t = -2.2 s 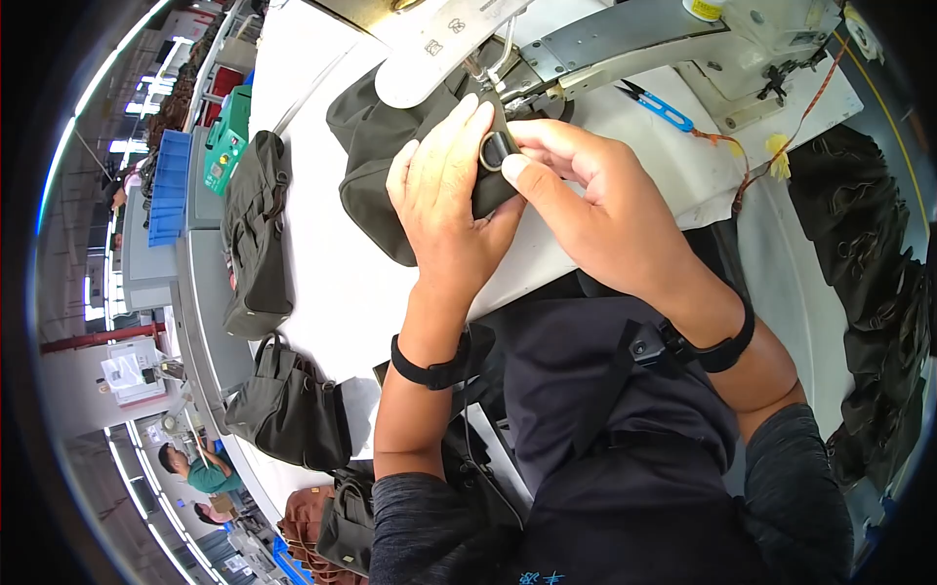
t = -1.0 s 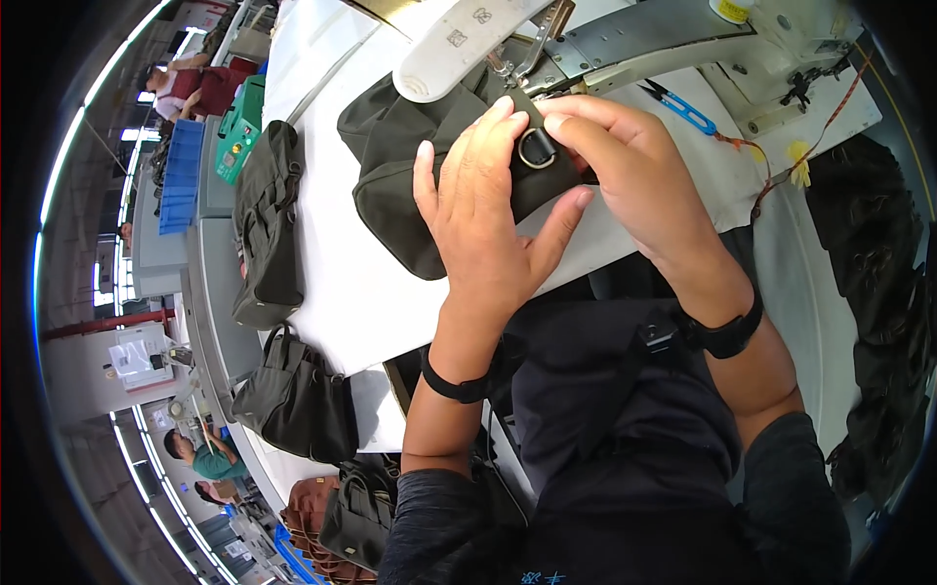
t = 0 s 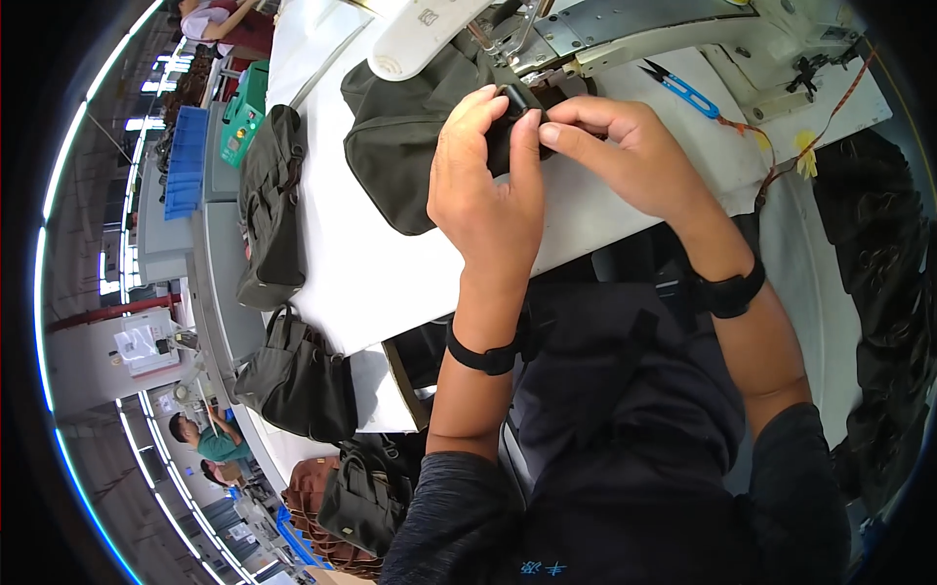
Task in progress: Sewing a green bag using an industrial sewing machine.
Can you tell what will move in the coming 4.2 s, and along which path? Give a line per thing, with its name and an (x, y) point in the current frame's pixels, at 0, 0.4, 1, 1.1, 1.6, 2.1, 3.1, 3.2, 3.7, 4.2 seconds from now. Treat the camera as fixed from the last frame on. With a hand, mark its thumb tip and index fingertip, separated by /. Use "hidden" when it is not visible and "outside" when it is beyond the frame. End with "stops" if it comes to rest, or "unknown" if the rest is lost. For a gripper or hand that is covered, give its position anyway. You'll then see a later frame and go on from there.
olive green zippered handbag: (432, 129) (431, 128) (421, 126) (421, 123) (417, 112) (434, 121) (418, 108) (418, 108) (420, 98) (424, 110)
left hand: (530, 114)/(506, 100) (513, 108)/(501, 110) (495, 81)/(484, 83) (488, 75)/(478, 76) (484, 102)/(475, 78) (504, 144)/(514, 95) (500, 137)/(518, 71) (499, 135)/(517, 71) (500, 141)/(511, 82) (509, 145)/(517, 73)
right hand: (545, 133)/(535, 140) (540, 130)/(533, 136) (538, 98)/(523, 101) (545, 87)/(527, 91) (549, 100)/(532, 101) (542, 96)/(560, 142) (553, 45)/(596, 91) (557, 49)/(602, 92) (565, 32)/(544, 45) (552, 51)/(556, 43)

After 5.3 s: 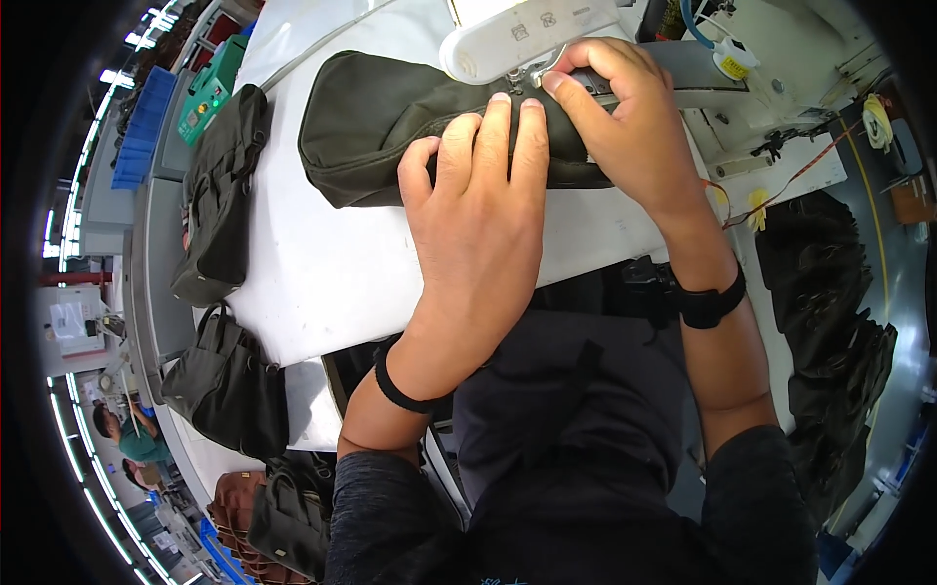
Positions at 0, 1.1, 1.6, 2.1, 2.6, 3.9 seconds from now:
olive green zippered handbag: (436, 124) (457, 86) (473, 74) (474, 79) (469, 84) (481, 75)
left hand: (503, 173)/(526, 111) (524, 158)/(460, 57) (476, 116)/(495, 95) (497, 122)/(510, 103) (488, 149)/(514, 103) (499, 127)/(505, 110)
right hand: (557, 81)/(558, 79) (556, 98)/(556, 85) (568, 49)/(565, 61) (552, 67)/(564, 62) (533, 139)/(512, 128) (526, 136)/(517, 171)

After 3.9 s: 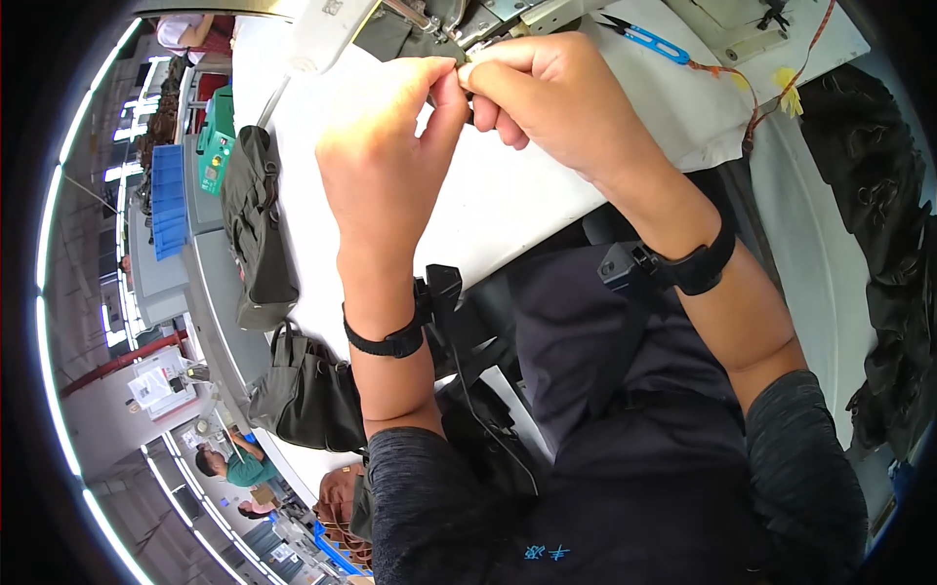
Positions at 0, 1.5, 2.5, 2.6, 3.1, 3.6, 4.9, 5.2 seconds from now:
olive green zippered handbag: (406, 41) (404, 40) (412, 48) (411, 49) (412, 53) (418, 52) (386, 47) (376, 43)
left hand: (450, 81)/(447, 62) (448, 84)/(436, 65) (444, 94)/(459, 67) (446, 97)/(460, 70) (454, 102)/(460, 71) (452, 99)/(458, 68) (468, 94)/(459, 67) (452, 91)/(447, 65)
right hand: (479, 79)/(487, 116) (478, 84)/(517, 108) (476, 81)/(506, 116) (477, 81)/(502, 117) (487, 80)/(474, 105) (478, 76)/(491, 103) (474, 67)/(474, 97) (474, 66)/(470, 95)

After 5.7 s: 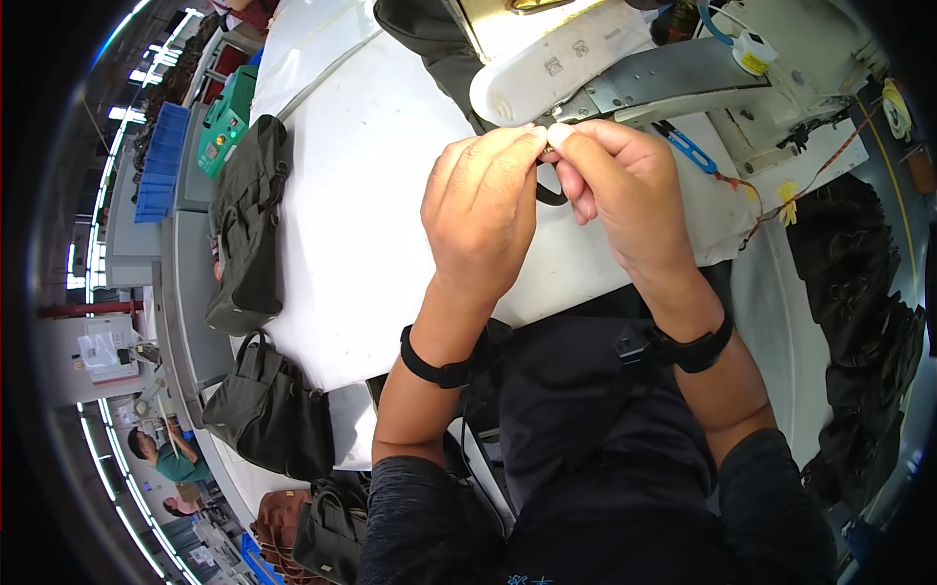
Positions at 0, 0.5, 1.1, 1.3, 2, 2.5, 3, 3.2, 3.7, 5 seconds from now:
olive green zippered handbag: (461, 80) (451, 77) (469, 94) (488, 89) (436, 74) (443, 77) (439, 89) (434, 113) (449, 173) (483, 282)
left hand: (524, 151)/(536, 134) (516, 132)/(527, 117) (514, 129)/(526, 115) (506, 134)/(514, 108) (500, 142)/(532, 125) (504, 168)/(517, 109) (473, 146)/(499, 113) (478, 175)/(505, 146) (506, 220)/(498, 125) (521, 116)/(520, 95)
right hand: (563, 135)/(546, 158) (597, 106)/(583, 131) (594, 70)/(576, 91) (579, 73)/(582, 111) (566, 77)/(560, 95) (572, 69)/(571, 99) (573, 72)/(581, 109) (596, 89)/(590, 111) (566, 157)/(539, 184) (584, 75)/(595, 100)

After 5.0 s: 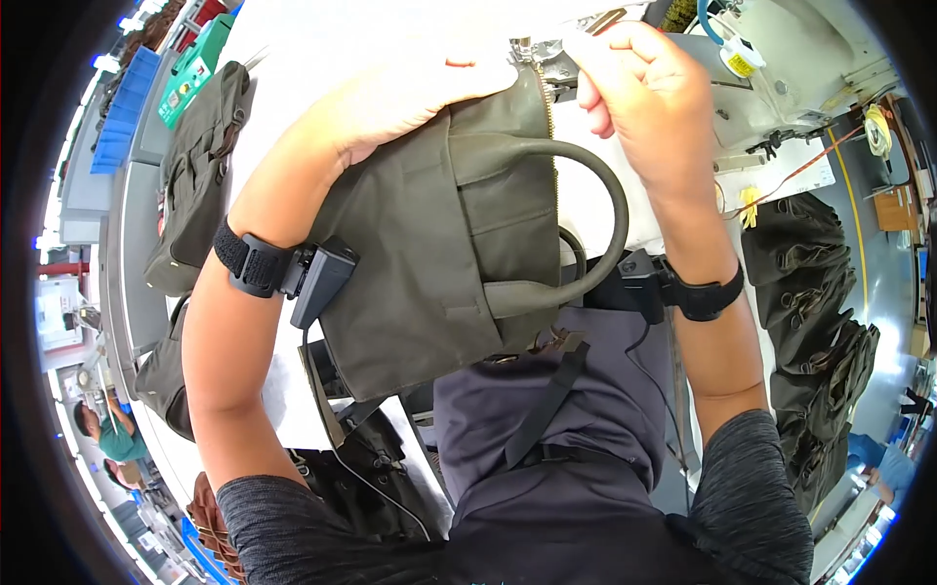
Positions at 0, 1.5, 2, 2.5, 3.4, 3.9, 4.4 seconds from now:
olive green zippered handbag: (432, 241) (448, 244) (443, 245) (446, 243) (445, 238) (453, 237) (441, 247)
left hand: (498, 73)/(499, 56) (505, 70)/(516, 53) (499, 81)/(512, 53) (502, 87)/(513, 64) (493, 78)/(503, 57) (462, 61)/(467, 37) (452, 58)/(454, 45)

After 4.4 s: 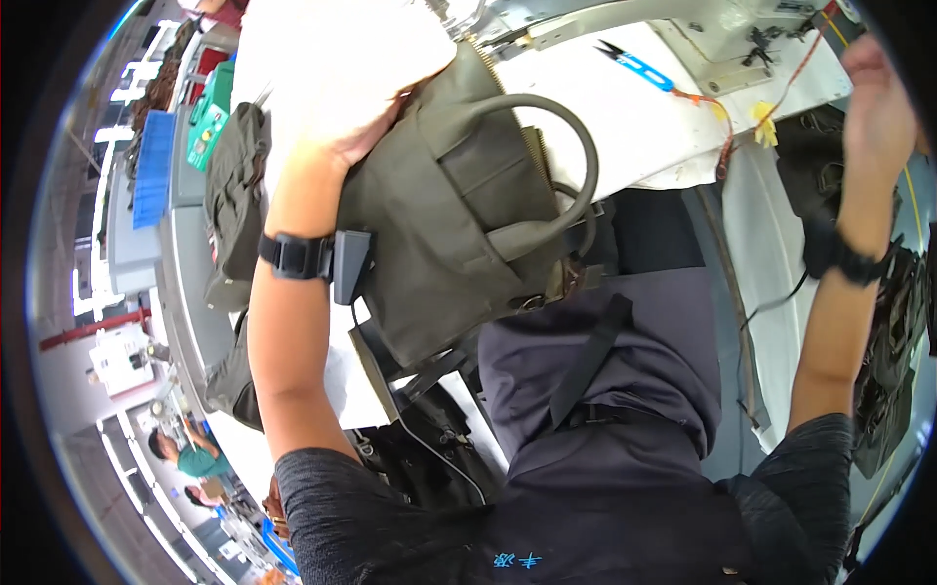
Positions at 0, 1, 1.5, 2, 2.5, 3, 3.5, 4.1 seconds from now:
olive green zippered handbag: (447, 216) (441, 208) (442, 203) (449, 210) (438, 203) (458, 190) (460, 225) (447, 220)
left hand: (409, 52)/(409, 40) (431, 77)/(425, 60) (459, 73)/(425, 81) (454, 89)/(435, 60) (440, 54)/(437, 40) (419, 34)/(435, 8) (405, 122)/(389, 82) (529, 251)/(533, 242)
right hand: (847, 55)/(826, 38) (486, 80)/(469, 102) (490, 87)/(475, 94) (518, 123)/(500, 119) (520, 104)/(499, 108) (585, 177)/(586, 192) (588, 194)/(588, 201) (572, 202)/(568, 235)

